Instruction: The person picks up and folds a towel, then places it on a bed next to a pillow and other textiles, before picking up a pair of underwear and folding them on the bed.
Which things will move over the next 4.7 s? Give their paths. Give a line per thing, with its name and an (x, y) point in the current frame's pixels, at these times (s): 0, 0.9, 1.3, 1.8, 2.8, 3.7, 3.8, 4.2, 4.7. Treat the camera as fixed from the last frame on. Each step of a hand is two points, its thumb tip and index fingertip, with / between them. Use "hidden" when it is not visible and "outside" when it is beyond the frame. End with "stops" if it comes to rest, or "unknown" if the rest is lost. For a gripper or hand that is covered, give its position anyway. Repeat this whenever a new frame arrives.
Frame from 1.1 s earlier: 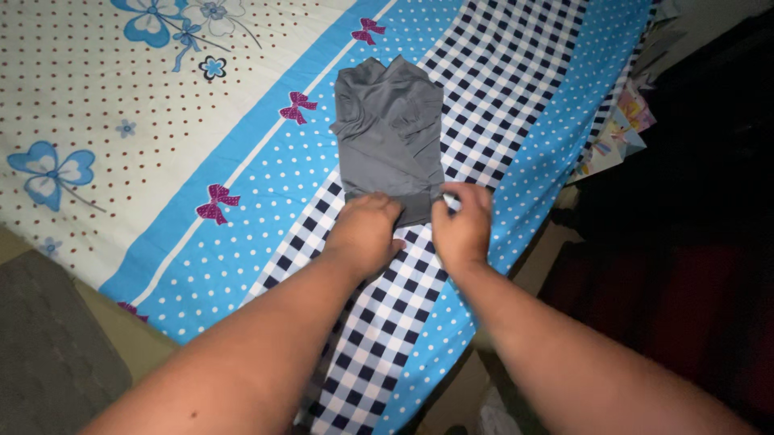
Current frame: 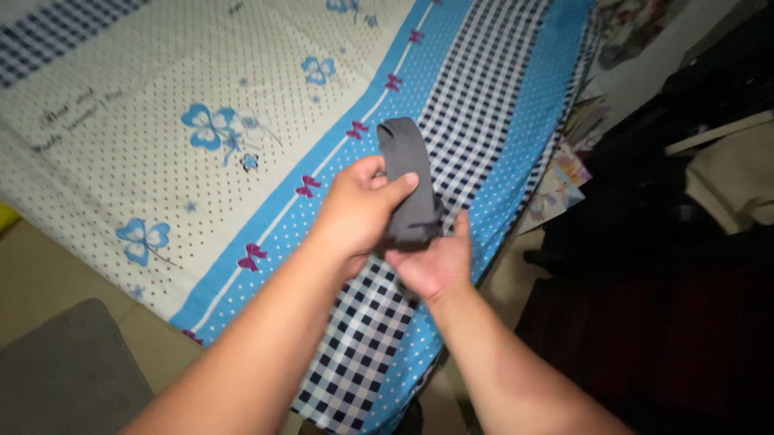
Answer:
gray underwear: (409, 181) (554, 60) (655, 93) (772, 108) (718, 143) (708, 134) (702, 139) (634, 120) (669, 193)
left hand: (413, 178)/(413, 165) (593, 110)/(579, 28) (605, 84)/(602, 81) (743, 50)/outside (725, 216)/(747, 109) (745, 190)/(738, 122) (710, 207)/(712, 110) (561, 73)/(563, 36) (658, 243)/(699, 156)
right hand: (462, 208)/(402, 192) (660, 62)/outside (702, 77)/(687, 40) outside/(716, 39) (708, 81)/(662, 75) (703, 132)/(685, 100) (705, 122)/(667, 90) (689, 93)/(619, 93) (676, 180)/(682, 130)

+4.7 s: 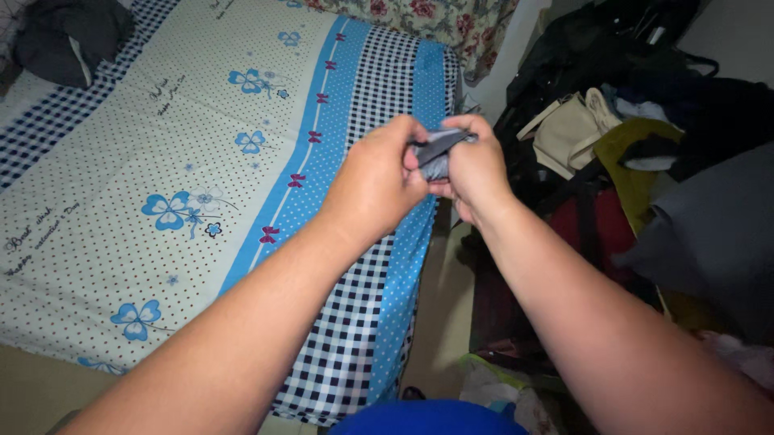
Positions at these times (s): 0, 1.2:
gray underwear: (438, 152) (369, 220)
left hand: (426, 172)/(421, 135) (293, 229)/(280, 221)
right hand: (451, 146)/(444, 122) (394, 217)/(389, 220)

